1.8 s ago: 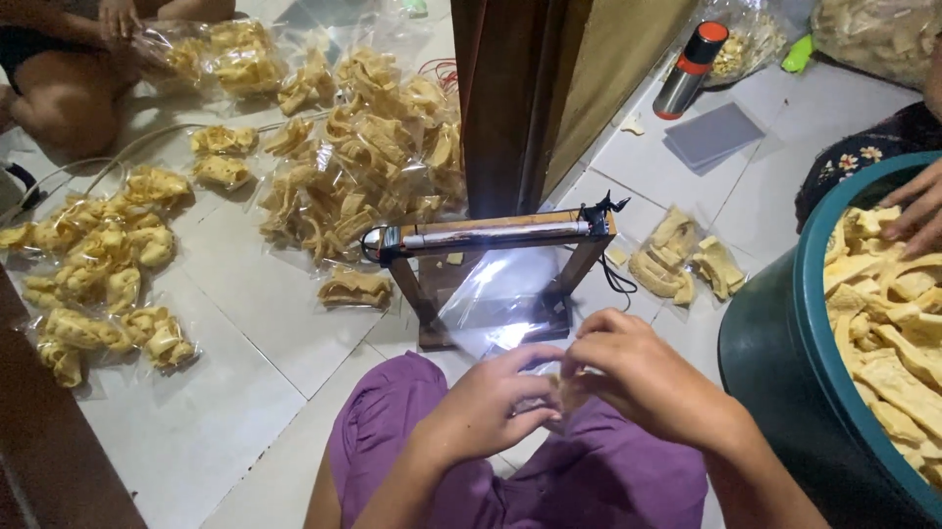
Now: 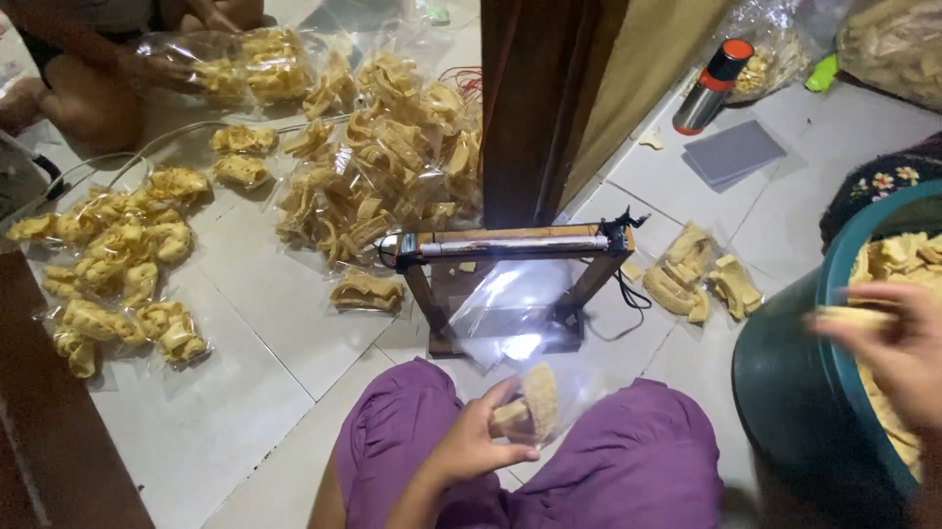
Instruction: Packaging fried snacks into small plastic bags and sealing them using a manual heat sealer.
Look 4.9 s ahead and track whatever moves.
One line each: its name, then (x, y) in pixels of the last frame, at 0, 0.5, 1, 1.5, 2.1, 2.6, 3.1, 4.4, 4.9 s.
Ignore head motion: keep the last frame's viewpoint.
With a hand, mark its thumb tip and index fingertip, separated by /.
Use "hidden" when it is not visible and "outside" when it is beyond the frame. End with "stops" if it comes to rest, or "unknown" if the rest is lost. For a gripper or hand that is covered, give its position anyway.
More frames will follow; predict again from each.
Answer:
small clear plastic bag: (542, 404) (544, 403) (552, 405) (545, 395) (548, 388) (530, 352) (518, 330) (352, 309) hidden
handful of fried snack strips: (533, 404) (536, 405) (546, 411) (547, 401) (548, 389) (530, 352) (518, 342) (352, 309) hidden
small fried snack piece: (854, 316) (794, 217) (554, 387) hidden hidden hidden hidden hidden hidden
left hand: (530, 459)/(527, 379) (536, 457)/(530, 382) (541, 449)/(541, 372) (511, 395)/(507, 376) (510, 379)/(498, 366) (492, 375)/(499, 366) (478, 289)/(478, 289) (293, 266)/(290, 273) (518, 310)/(519, 294)
right hand: (790, 335)/(800, 298) (864, 237)/(801, 213) (585, 393)/(575, 381) (578, 406)/(571, 392) (614, 369)/(620, 358) (568, 365)/(566, 359) (557, 281)/(556, 284) (611, 360)/(605, 360) (629, 449)/(624, 443)

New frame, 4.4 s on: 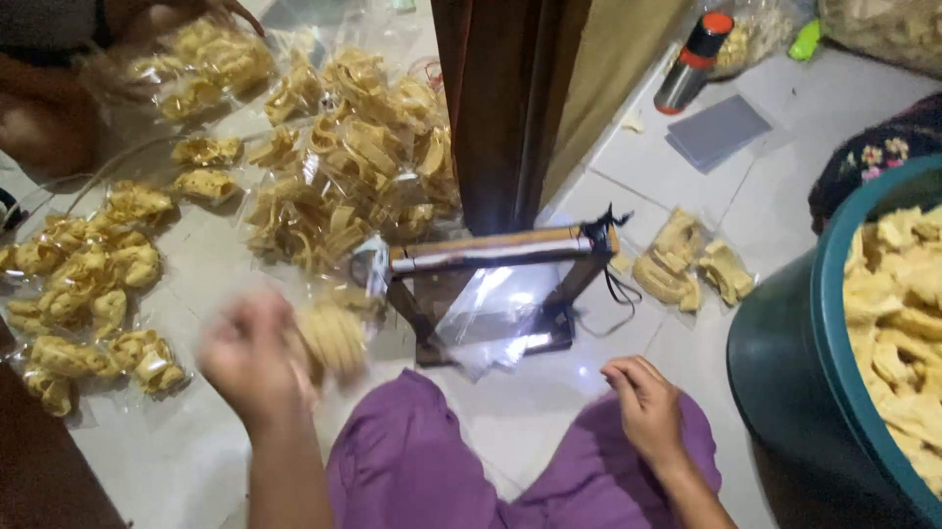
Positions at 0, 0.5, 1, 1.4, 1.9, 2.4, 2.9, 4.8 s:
small clear plastic bag: hidden hidden (498, 333) (533, 422) (556, 456) (566, 470) (536, 447) (514, 423)
left hand: (262, 297)/(259, 305) (513, 313)/(513, 295) (507, 346)/(506, 349) (518, 413)/(536, 397) (481, 423)/(528, 425) (558, 470)/(561, 437) (523, 480)/(527, 462) (500, 445)/(508, 435)
right hand: (610, 368)/(604, 368) (633, 458)/(628, 452) (565, 422)/(556, 371) (550, 424)/(558, 360) (588, 472)/(581, 475) (591, 495)/(584, 483) (895, 429)/(938, 376) (935, 401)/outside

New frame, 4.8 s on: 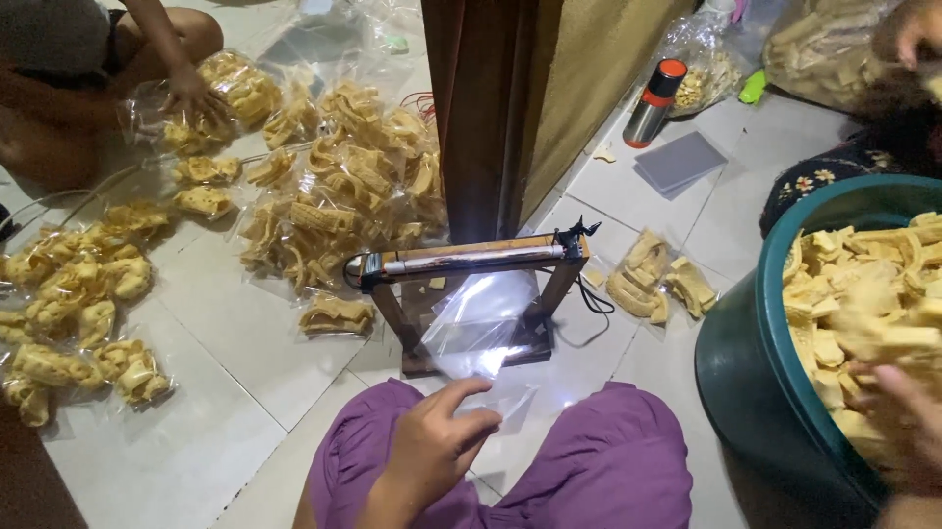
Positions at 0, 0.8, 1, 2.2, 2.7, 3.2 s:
small clear plastic bag: (500, 408) (543, 412) (545, 414) (526, 412) (523, 423) (522, 403)
handful of fried snack strips: (890, 335) (563, 391) (554, 399) (530, 424) (516, 434) (524, 407)
left hand: (488, 429)/(495, 420) (532, 427)/(538, 420) (539, 431)/(545, 426) (514, 420)/(528, 413) (520, 464)/(505, 358) (515, 409)/(513, 401)
right hand: (856, 379)/(882, 312) (585, 411)/(542, 368) (562, 415)/(540, 371) (538, 437)/(521, 387) (571, 383)/(570, 345) (536, 416)/(534, 409)

